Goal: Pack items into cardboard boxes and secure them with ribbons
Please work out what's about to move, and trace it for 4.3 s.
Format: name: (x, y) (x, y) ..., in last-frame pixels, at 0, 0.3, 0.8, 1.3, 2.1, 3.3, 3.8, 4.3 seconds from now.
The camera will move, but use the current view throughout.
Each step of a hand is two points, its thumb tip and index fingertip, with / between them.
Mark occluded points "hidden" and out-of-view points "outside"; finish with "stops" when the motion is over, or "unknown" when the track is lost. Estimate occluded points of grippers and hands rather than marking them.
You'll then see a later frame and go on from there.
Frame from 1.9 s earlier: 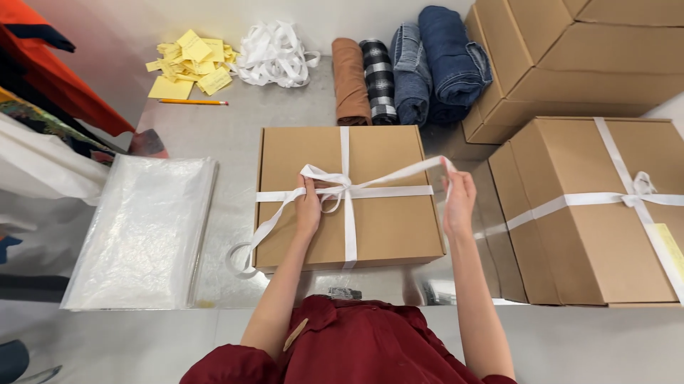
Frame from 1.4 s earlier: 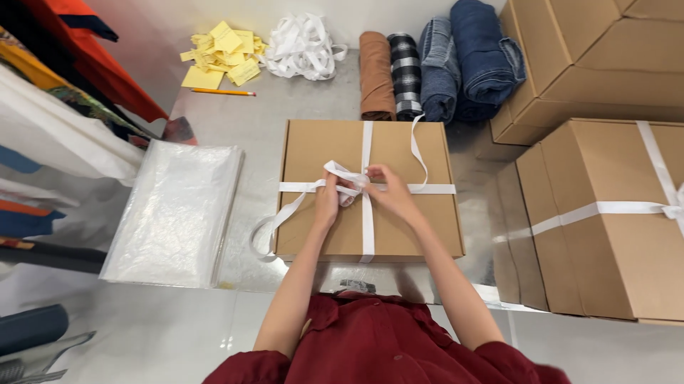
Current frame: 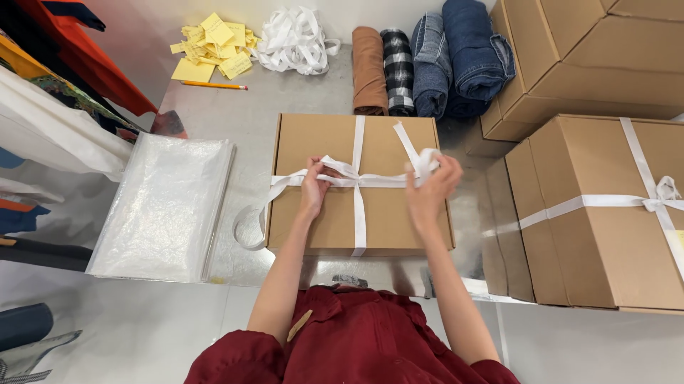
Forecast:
white ribbon: (357, 180) (356, 178) (373, 174) (372, 187) (368, 177) (364, 168) (352, 251) (342, 281)
left hand: (321, 164)/(324, 160) (327, 160)/(331, 157) (331, 147)/(309, 151) (375, 195)/(375, 193) (328, 158)/(319, 145) (281, 147)/(279, 168) (264, 229)/(272, 244) (336, 280)/(340, 286)
right hand: (409, 170)/(436, 157) (370, 182)/(363, 176) (388, 173)/(392, 165) (392, 170)/(391, 172) (538, 167)/(536, 162) (455, 167)/(455, 181) (455, 248)/(452, 257) (380, 307)/(386, 294)

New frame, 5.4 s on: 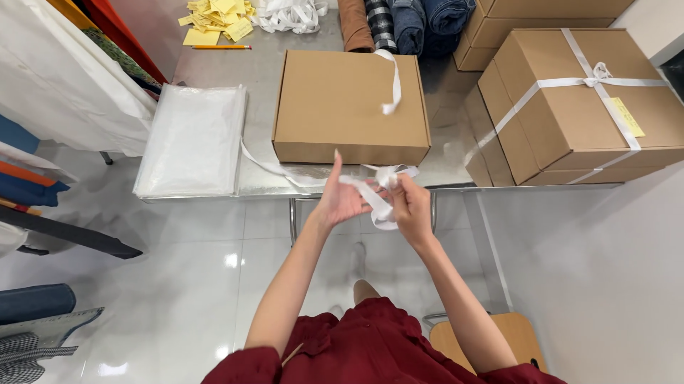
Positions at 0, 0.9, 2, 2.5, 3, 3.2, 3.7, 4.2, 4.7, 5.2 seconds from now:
white ribbon: (376, 195) (362, 207) (333, 217) (339, 215) (329, 215) (334, 231) (311, 228) (327, 235) (325, 179) (325, 92)
left hand: (337, 154)/(375, 179) (378, 204)/(361, 217) (323, 191)/(325, 203) (356, 213)/(347, 220) (328, 192)/(328, 202) (338, 193)/(330, 201) (323, 197)/(318, 205) (336, 180)/(352, 201) (336, 136)/(344, 149) (322, 39)/(312, 59)
right hand: (392, 181)/(387, 196) (422, 181)/(427, 167) (354, 173)/(352, 181) (365, 168)/(350, 185) (313, 249)/(321, 253) (335, 219)/(334, 233) (312, 217)/(314, 220) (322, 224)/(331, 222) (337, 142)/(334, 126) (346, 106)/(345, 107)

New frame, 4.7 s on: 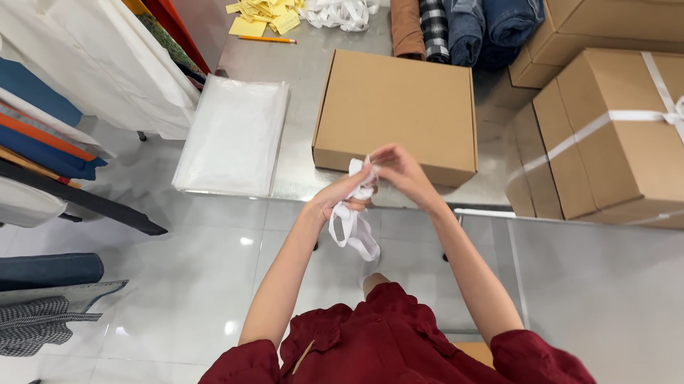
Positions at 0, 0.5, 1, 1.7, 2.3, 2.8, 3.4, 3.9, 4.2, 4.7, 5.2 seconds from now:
white ribbon: (354, 211) (365, 115) (372, 62) (362, 27) outside (352, 0) hidden hidden hidden hidden hidden
cardboard box with hinged lid: (397, 115) (397, 115) (397, 115) (397, 115) (397, 115) (397, 115) (390, 124) (403, 127) (407, 123) (413, 124) (414, 123)
left hand: (372, 165)/(379, 180) (370, 58)/(356, 79) (367, 10)/(382, 55) outside/(356, 5) (315, 7)/(325, 19) (311, 13)/(320, 22) (333, 64)/(327, 75) (338, 77)/(336, 89) (353, 91)/(340, 110) (350, 114)/(333, 146) (329, 143)/(336, 155)
right hand: (372, 172)/(371, 154) (386, 131)/(384, 131) (374, 48)/(369, 44) (367, 28)/(366, 19) outside outside (427, 17)/(430, 15) (481, 62)/(468, 62) (478, 71)/(466, 70) (483, 143)/(501, 153) (507, 156)/(496, 172)

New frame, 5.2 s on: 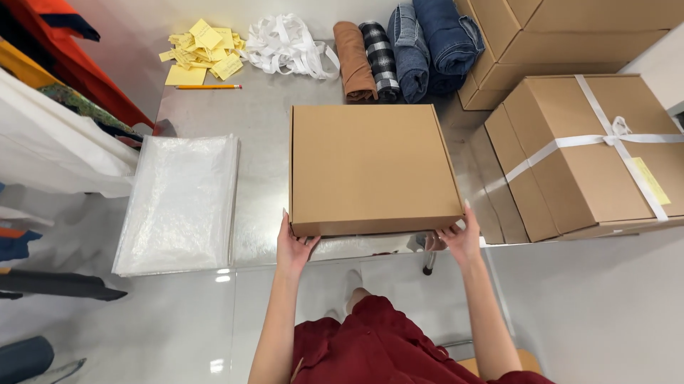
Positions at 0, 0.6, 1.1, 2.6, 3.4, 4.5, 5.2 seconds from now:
cardboard box with hinged lid: (372, 169) (378, 174) (404, 162) (393, 126) stops
left hand: (285, 209)/(296, 214) (280, 222)/(292, 218) (307, 118)/(325, 118) (352, 75)/(361, 84) (348, 135)/(344, 149) (372, 145)/(347, 164) (365, 152)/(336, 164)
right hand: (466, 198)/(459, 208) (492, 216)/(483, 221) (564, 120)/(569, 128) (538, 80)/(541, 76) (432, 157)/(444, 150) (418, 146)/(428, 156) (417, 156)/(436, 159)

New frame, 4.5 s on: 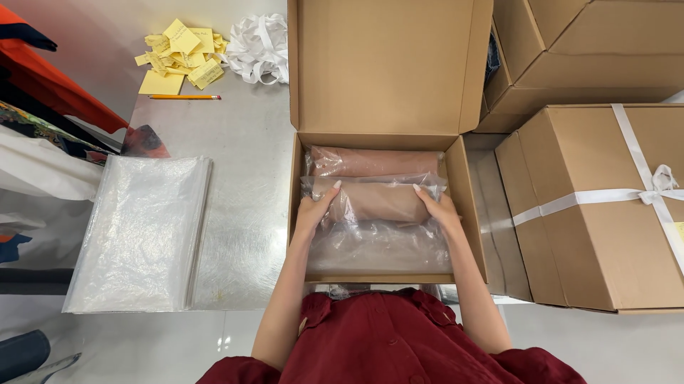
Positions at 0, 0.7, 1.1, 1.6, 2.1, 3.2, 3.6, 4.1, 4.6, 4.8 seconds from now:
tan rolled garment in clear bag: (374, 205) (378, 206) (383, 202) (366, 191) (212, 146) (228, 146) stops
reddish-brown rolled garment in clear bag: (374, 163) (374, 163) (374, 163) (374, 163) (374, 163) (377, 171) (375, 168) (380, 170) (332, 171) (268, 160)
left hand: (350, 187)/(326, 200) (347, 189)/(317, 195) (363, 187)/(331, 186) (341, 183)/(311, 159) (181, 179)/(189, 186) (305, 176)/(295, 170) (346, 161)/(310, 168) (366, 154)/(341, 163) (291, 177)/(277, 169) (219, 199)/(232, 198)
right hand: (409, 186)/(423, 193) (412, 190)/(435, 191) (420, 189)/(438, 186) (415, 179)/(434, 173) (361, 152)/(369, 144) (408, 182)/(442, 177) (419, 185)/(442, 177) (422, 179)/(440, 181) (424, 146)/(422, 149) (421, 142)/(416, 142)

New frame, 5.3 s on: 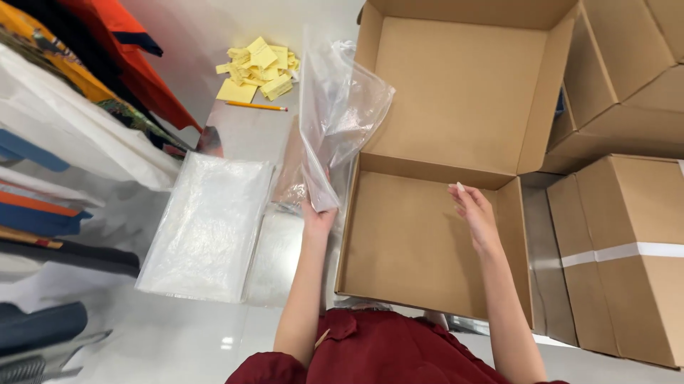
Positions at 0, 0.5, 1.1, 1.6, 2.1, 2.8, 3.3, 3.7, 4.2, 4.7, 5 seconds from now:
cardboard box with hinged lid: (438, 194) (438, 194) (438, 194) (438, 194) (438, 194) (428, 170) (444, 180) (453, 203) (451, 252) (430, 264) (427, 263)
reddish-brown rolled garment in clear bag: (331, 133) (318, 146) (311, 144) (310, 142) (316, 151) stops
left hand: (311, 179)/(320, 174) (322, 191)/(325, 179) (358, 134)/(336, 118) (321, 120)/(315, 100) (352, 146)/(345, 136) (362, 93)/(354, 100) (369, 129)/(359, 114) (362, 150)/(351, 131) (326, 196)/(326, 170) (321, 311)/(328, 286) (322, 328)/(310, 287)
right hand: (458, 186)/(453, 185) (453, 195)/(450, 195) (444, 190)/(443, 188) (452, 191)/(450, 191) (455, 191)/(455, 191) (494, 189)/(497, 180) (519, 157)/(536, 144) (580, 173)/(597, 158) (618, 279)/(632, 252) (536, 376)/(530, 342) (517, 380)/(517, 352)

